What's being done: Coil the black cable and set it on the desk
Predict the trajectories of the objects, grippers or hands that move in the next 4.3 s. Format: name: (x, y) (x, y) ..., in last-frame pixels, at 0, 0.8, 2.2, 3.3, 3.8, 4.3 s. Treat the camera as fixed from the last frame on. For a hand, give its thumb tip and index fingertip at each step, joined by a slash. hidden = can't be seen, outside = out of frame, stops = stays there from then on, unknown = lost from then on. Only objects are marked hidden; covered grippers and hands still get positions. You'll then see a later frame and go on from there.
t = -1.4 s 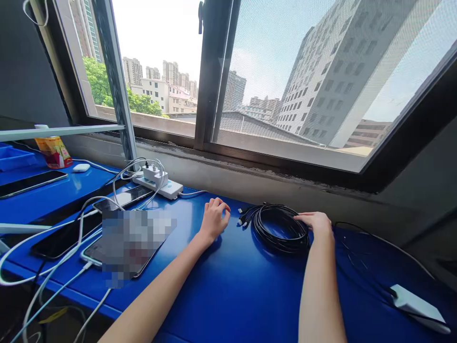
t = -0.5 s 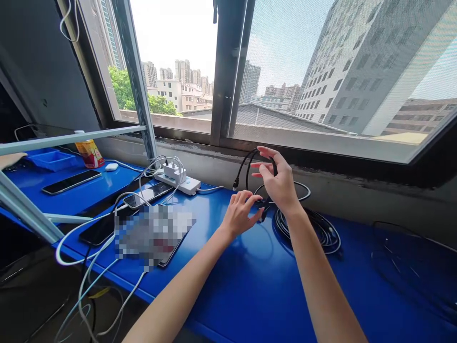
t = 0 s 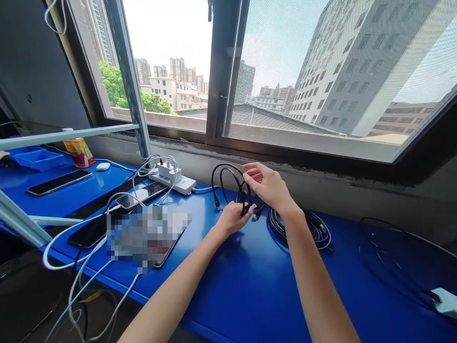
black cable: (233, 188) (233, 188) (312, 203) (290, 219) (290, 209) (291, 196)
left hand: (250, 209)/(248, 218) (246, 196)/(246, 194) (218, 185)/(224, 183) (196, 187)/(200, 180) unknown
right hand: (244, 176)/(239, 171) (266, 167)/(263, 174) outside unknown

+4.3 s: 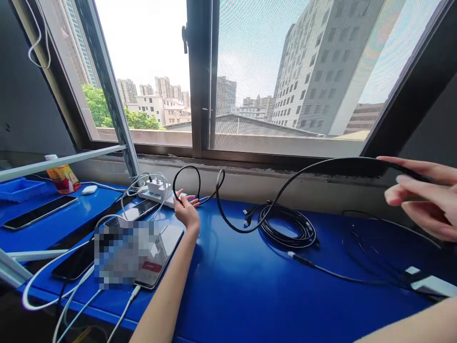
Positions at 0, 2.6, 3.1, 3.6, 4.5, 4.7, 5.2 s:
black cable: (275, 200) (260, 162) (260, 146) (284, 146) (293, 157) (260, 165) (279, 170)
left hand: (183, 196)/(184, 191) (231, 142)/(240, 143) (160, 130)/(179, 128) (246, 128)/(251, 172) (255, 142)/(249, 168) (236, 143)/(224, 165) (246, 147)/(236, 166)

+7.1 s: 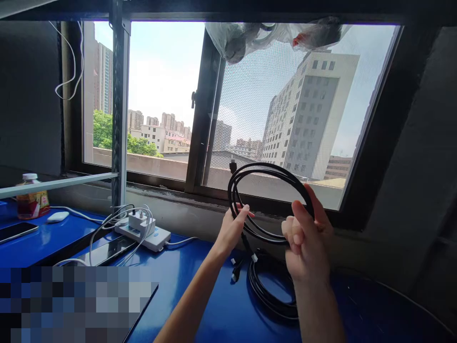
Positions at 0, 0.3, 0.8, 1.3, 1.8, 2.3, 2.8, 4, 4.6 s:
black cable: (269, 203) (255, 202) (244, 214) (251, 217) (253, 224) (261, 222) (260, 222) (260, 220) (256, 225)
left hand: (248, 204)/(252, 214) (237, 189)/(235, 199) (237, 197)/(226, 209) (226, 180)/(226, 208) (234, 187)/(235, 198) (246, 192)/(234, 172) (249, 189)/(245, 203) (247, 188)/(229, 215) (242, 186)/(224, 211)
right hand: (290, 198)/(293, 187) (272, 197)/(269, 196) (255, 204)/(267, 183) (284, 196)/(272, 184) (268, 200)/(265, 190) (278, 197)/(276, 190) (279, 198)/(284, 183) (279, 196)/(286, 191) (279, 199)/(271, 190)

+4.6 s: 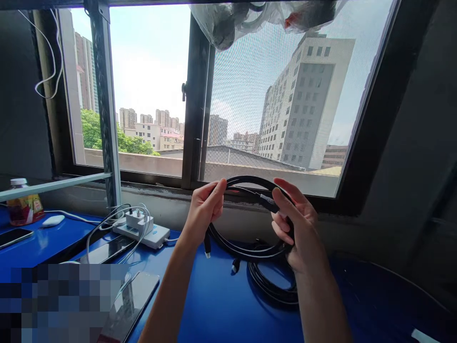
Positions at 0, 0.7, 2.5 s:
black cable: (250, 217) (250, 220) (208, 262)
left hand: (233, 178)/(218, 205) (227, 180)/(232, 201) (204, 239)/(201, 242)
right hand: (272, 189)/(265, 181) (285, 183)/(263, 184) (216, 245)/(220, 240)

